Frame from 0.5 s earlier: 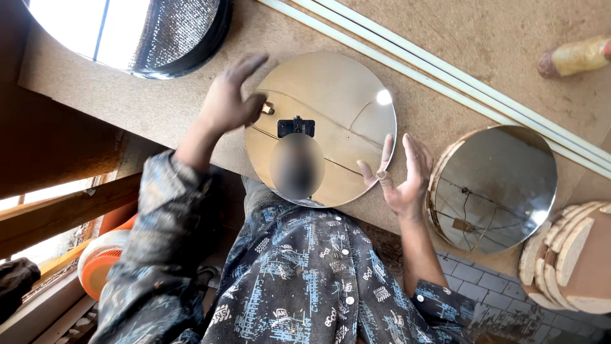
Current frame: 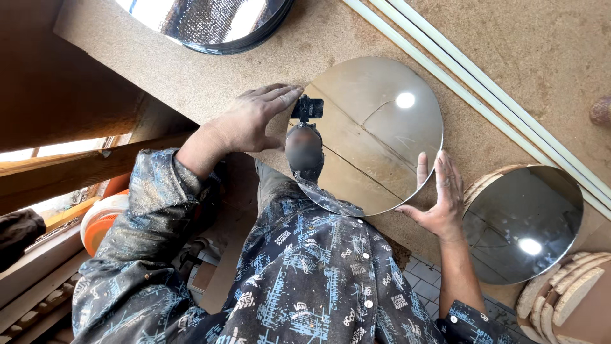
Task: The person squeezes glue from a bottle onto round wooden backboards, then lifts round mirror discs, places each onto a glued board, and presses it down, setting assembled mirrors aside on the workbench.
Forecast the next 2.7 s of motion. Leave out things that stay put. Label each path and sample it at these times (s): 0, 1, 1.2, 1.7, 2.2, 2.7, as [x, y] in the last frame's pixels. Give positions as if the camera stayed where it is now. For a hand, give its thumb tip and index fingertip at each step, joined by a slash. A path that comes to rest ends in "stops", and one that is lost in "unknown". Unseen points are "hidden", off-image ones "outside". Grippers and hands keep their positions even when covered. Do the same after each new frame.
round mirror disc on wooden backboard: [365, 136] [367, 140] [367, 141] [363, 143] [361, 144] [353, 141]
left hand: [279, 149]/[299, 89] [288, 170]/[301, 97] [285, 170]/[300, 96] [283, 165]/[297, 94] [369, 97]/[378, 57] [375, 96]/[394, 72]
right hand: [396, 212]/[440, 159] [399, 213]/[445, 159] [396, 216]/[443, 161] [403, 210]/[446, 159] [354, 222]/[419, 197] [332, 221]/[401, 213]

